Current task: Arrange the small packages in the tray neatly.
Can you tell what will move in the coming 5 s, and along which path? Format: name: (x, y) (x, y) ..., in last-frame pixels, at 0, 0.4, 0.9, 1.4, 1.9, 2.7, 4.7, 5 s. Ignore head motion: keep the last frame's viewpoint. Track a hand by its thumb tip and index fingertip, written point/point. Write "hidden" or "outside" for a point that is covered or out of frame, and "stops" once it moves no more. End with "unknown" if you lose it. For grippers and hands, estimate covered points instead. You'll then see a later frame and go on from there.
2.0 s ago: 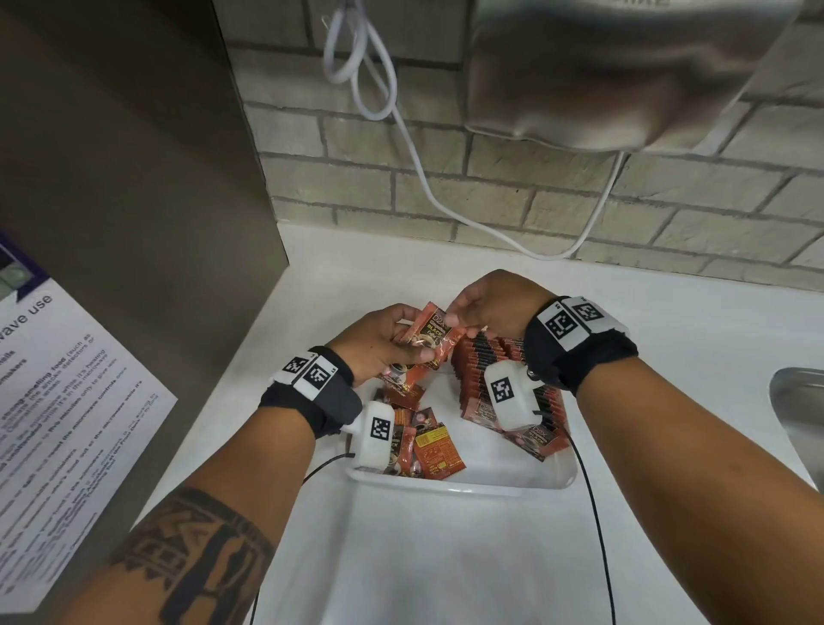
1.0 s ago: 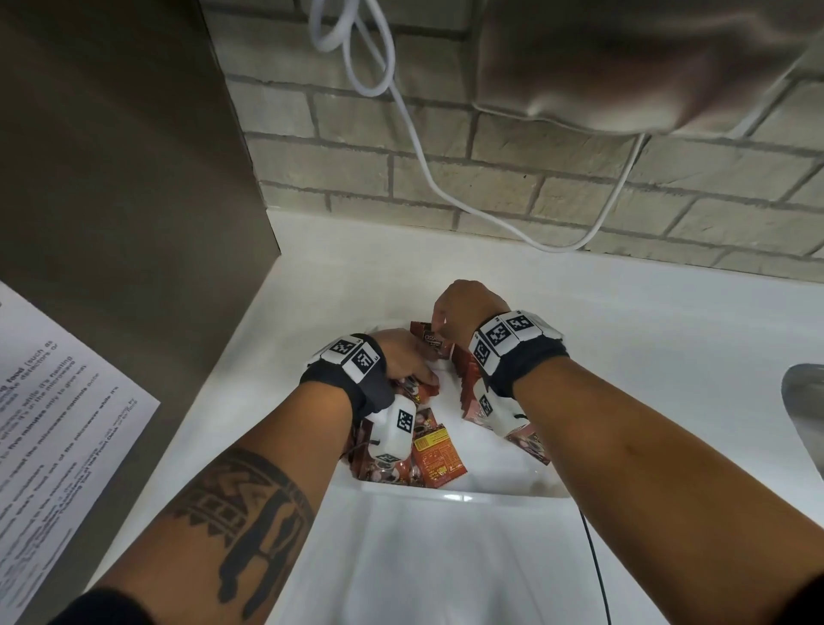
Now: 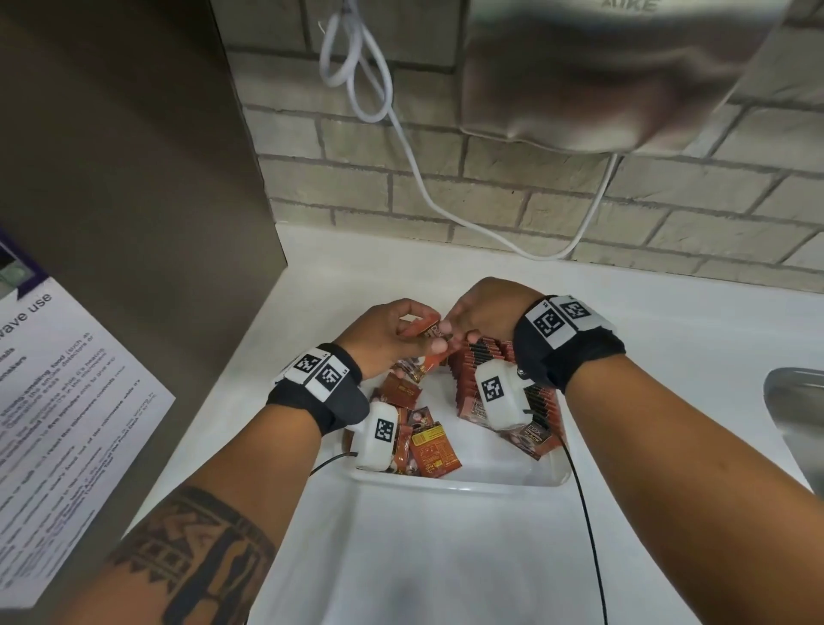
orange coffee sachet: (426, 334) (429, 317) (428, 343) (427, 343) (430, 343) hidden hidden hidden
orange coffee sachet: hidden hidden hidden hidden hidden (431, 333) (434, 346) (429, 350)
left hand: (444, 348)/(438, 322) (434, 344)/(428, 329) (428, 393)/(438, 369) (434, 380)/(427, 369) (424, 380)/(429, 373) (440, 340)/(432, 308) (414, 370)/(413, 369) (399, 383)/(412, 371)
right hand: (440, 328)/(450, 335) (445, 300)/(446, 306) (442, 330)/(439, 327) (437, 331)/(437, 328) (452, 319)/(443, 327) (438, 317)/(444, 320) (461, 320)/(447, 330) (450, 378)/(444, 396)

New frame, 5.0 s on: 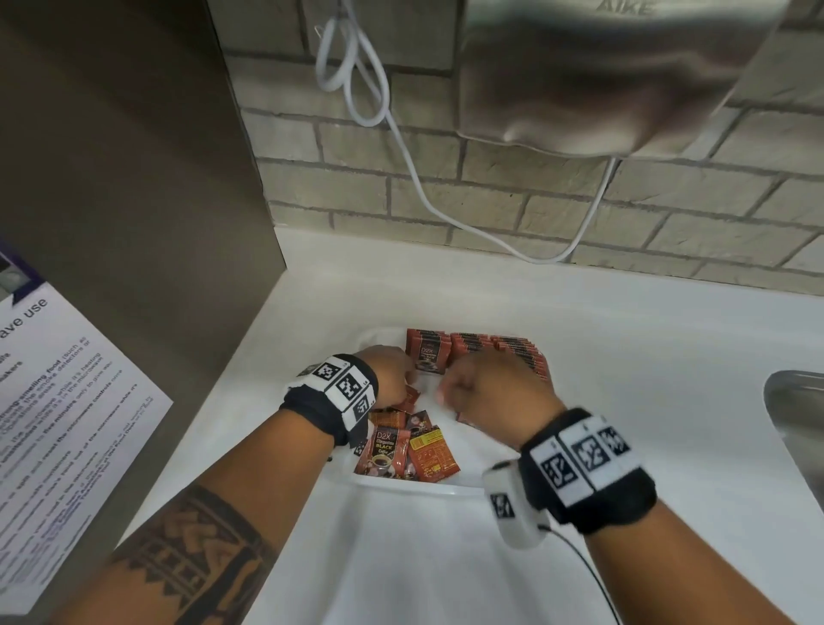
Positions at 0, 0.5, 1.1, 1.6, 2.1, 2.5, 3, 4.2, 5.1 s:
orange sachet with yellow label: (433, 455) (420, 444) (420, 431) (435, 420) (444, 422) (462, 397) (466, 383) (466, 357) (501, 350)
bunch of orange coffee sachets: hidden hidden (394, 402) (381, 374) (380, 371) (378, 366) (417, 366) (419, 352) (446, 350)
left hand: (397, 387)/(410, 374) (389, 400)/(401, 382) (390, 400)/(400, 387) (377, 352)/(386, 340) (368, 348)/(378, 338) (365, 345)/(371, 341) (400, 331)/(426, 332) (436, 352)/(434, 320) (469, 356)/(453, 323)
right hand: (447, 382)/(442, 401) (430, 458)/(436, 429) (422, 448)/(423, 433) (445, 431)/(445, 414) (456, 429)/(458, 414) (468, 403)/(475, 400) (464, 386)/(465, 382) (465, 356)/(468, 352) (481, 359)/(509, 331)

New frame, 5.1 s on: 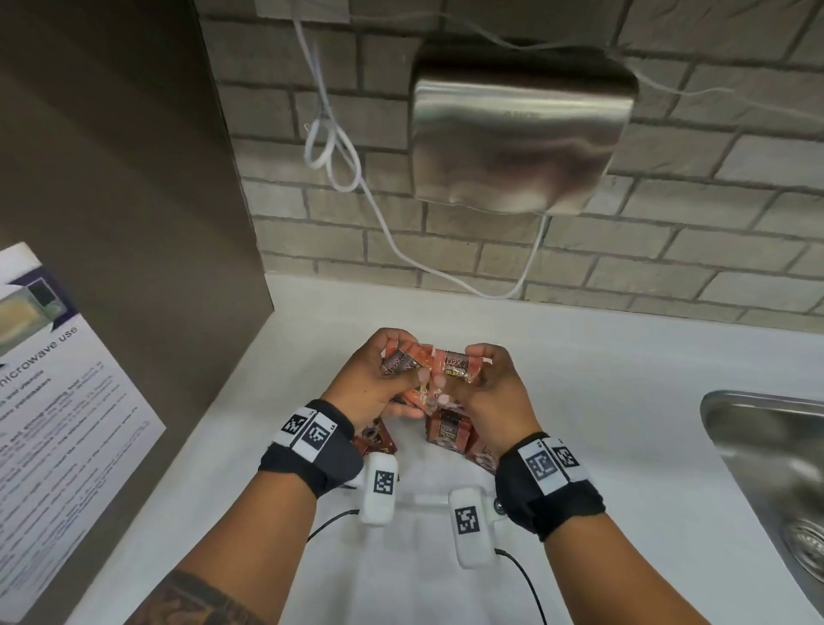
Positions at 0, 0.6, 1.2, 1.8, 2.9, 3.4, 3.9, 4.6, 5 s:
orange sachet with yellow label: (456, 367) (444, 380) (429, 375) (424, 374) (444, 385) hidden hidden hidden hidden
bunch of orange coffee sachets: (409, 369) (408, 397) (407, 401) (404, 395) (400, 394) (434, 396) (399, 378) (427, 416) (415, 402)
left hand: (428, 372)/(416, 346) (434, 381)/(427, 365) (421, 395)/(418, 369) (424, 397)/(414, 363) (416, 404)/(411, 358) (405, 378)/(406, 365) (381, 385)/(368, 355) (441, 440)/(466, 377) (414, 419)/(442, 375)
right hand: (438, 374)/(462, 351) (421, 404)/(423, 371) (413, 392)/(421, 363) (420, 381)/(427, 364) (408, 419)/(410, 377) (420, 362)/(409, 367) (410, 374)/(415, 349) (405, 399)/(392, 380) (404, 383)/(398, 381)

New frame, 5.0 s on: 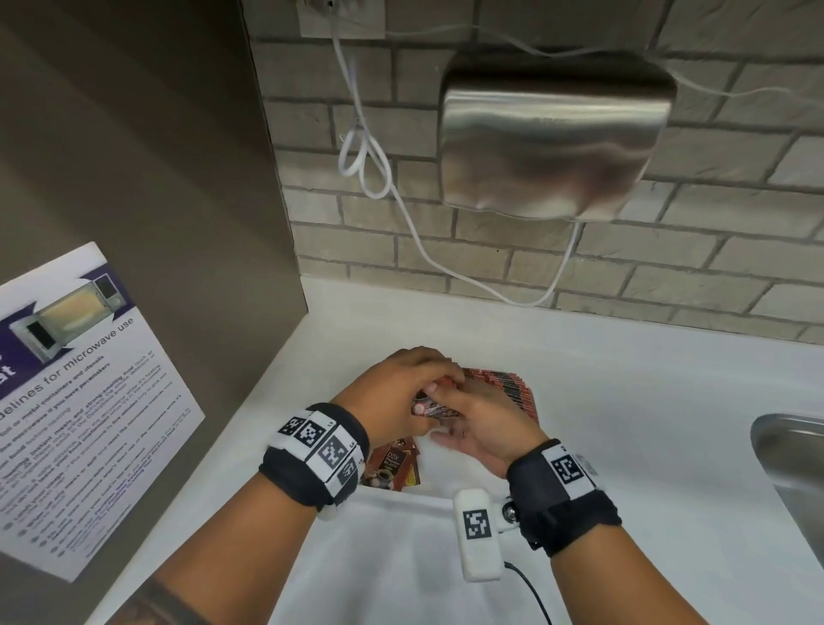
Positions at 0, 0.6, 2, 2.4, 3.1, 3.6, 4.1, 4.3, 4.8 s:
bunch of orange coffee sachets: (436, 405) (434, 377) (394, 361) (394, 404) (419, 406) (420, 406) (405, 409) stops
orange coffee sachet: hidden hidden (431, 362) (430, 372) (425, 377) (424, 376) hidden hidden hidden
left hand: (434, 421)/(464, 379) (436, 396)/(426, 325) (429, 389)/(417, 346) (407, 433)/(410, 404) (422, 436)/(427, 417) (427, 438)/(430, 419) (434, 409)/(429, 397) (436, 395)/(435, 388) (434, 395)/(439, 380)
right hand: (426, 385)/(421, 383) (433, 377)/(422, 376) (438, 341)/(437, 345) (438, 356)/(434, 359) (438, 380)/(431, 385) (438, 375)/(434, 370) (424, 375)/(432, 371) (435, 370)/(438, 365) (432, 355)/(436, 352)

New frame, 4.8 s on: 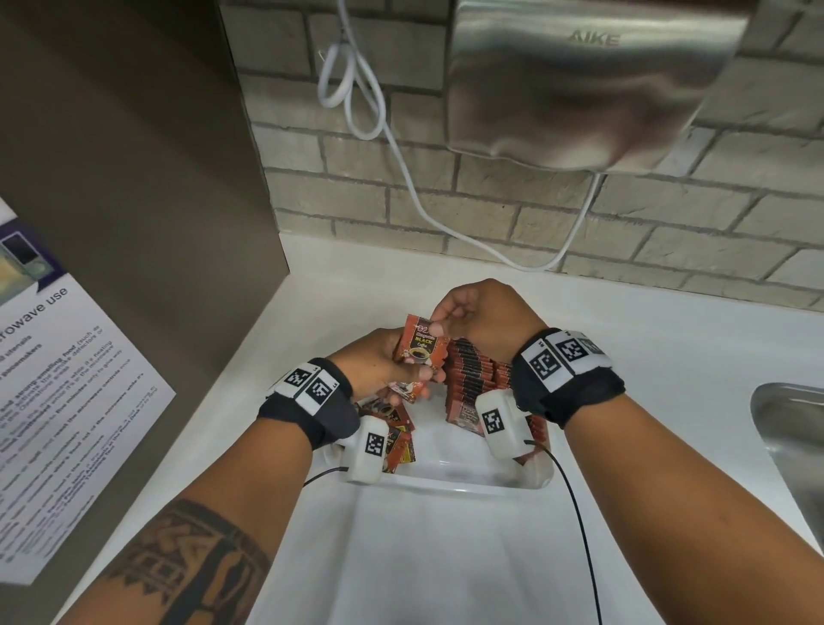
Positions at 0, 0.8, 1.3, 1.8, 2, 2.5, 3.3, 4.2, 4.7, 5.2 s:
bunch of orange coffee sachets: (408, 387) (405, 408) (406, 407) (409, 385) (409, 386) (413, 395) (411, 391) (415, 372) (397, 410) (404, 411)
orange coffee sachet: hidden hidden hidden hidden hidden hidden (417, 358) (425, 330) (426, 358) (421, 354)
left hand: (433, 372)/(438, 356) (416, 405)/(425, 398) (415, 400)/(425, 396) (425, 394)/(423, 391) (426, 393)/(428, 385) (431, 399)/(427, 394) (441, 379)/(432, 370) (433, 353)/(433, 348) (413, 400)/(417, 401) (416, 398)/(423, 403)
right hand: (431, 329)/(435, 325) (435, 355)/(433, 359) (437, 351)/(427, 352) (430, 343)/(427, 342) (440, 361)/(435, 363) (453, 357)/(446, 368) (438, 356)/(437, 365) (432, 317)/(439, 316) (444, 341)/(434, 349) (441, 357)/(430, 367)

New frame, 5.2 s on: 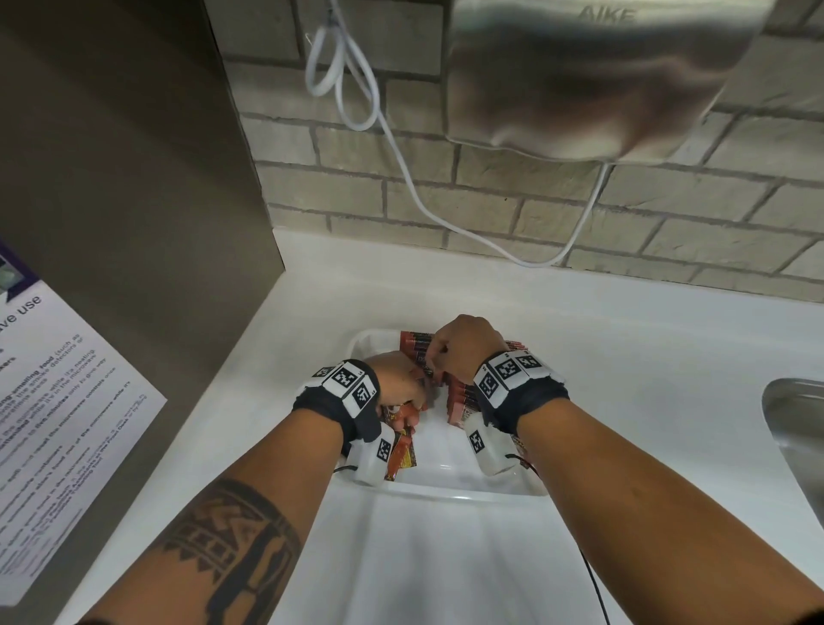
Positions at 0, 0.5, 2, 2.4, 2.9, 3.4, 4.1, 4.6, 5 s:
bunch of orange coffee sachets: (404, 415) (402, 414) (381, 417) (400, 417) (403, 415) (406, 389) (399, 388) (398, 429) (405, 423)
left hand: (416, 401)/(424, 406) (419, 402)/(423, 404) (388, 406)/(399, 404) (409, 405)/(419, 404) (413, 405)/(422, 407) (418, 388)/(420, 384) (431, 382)/(433, 368) (423, 415)/(431, 409) (427, 408)/(435, 404)
right hand: (442, 358)/(430, 369) (449, 347)/(437, 357) (450, 345)/(432, 359) (440, 358)/(429, 372) (437, 359)/(427, 359) (431, 353)/(429, 361) (437, 343)/(439, 344) (446, 357)/(434, 373) (443, 362)/(434, 376)

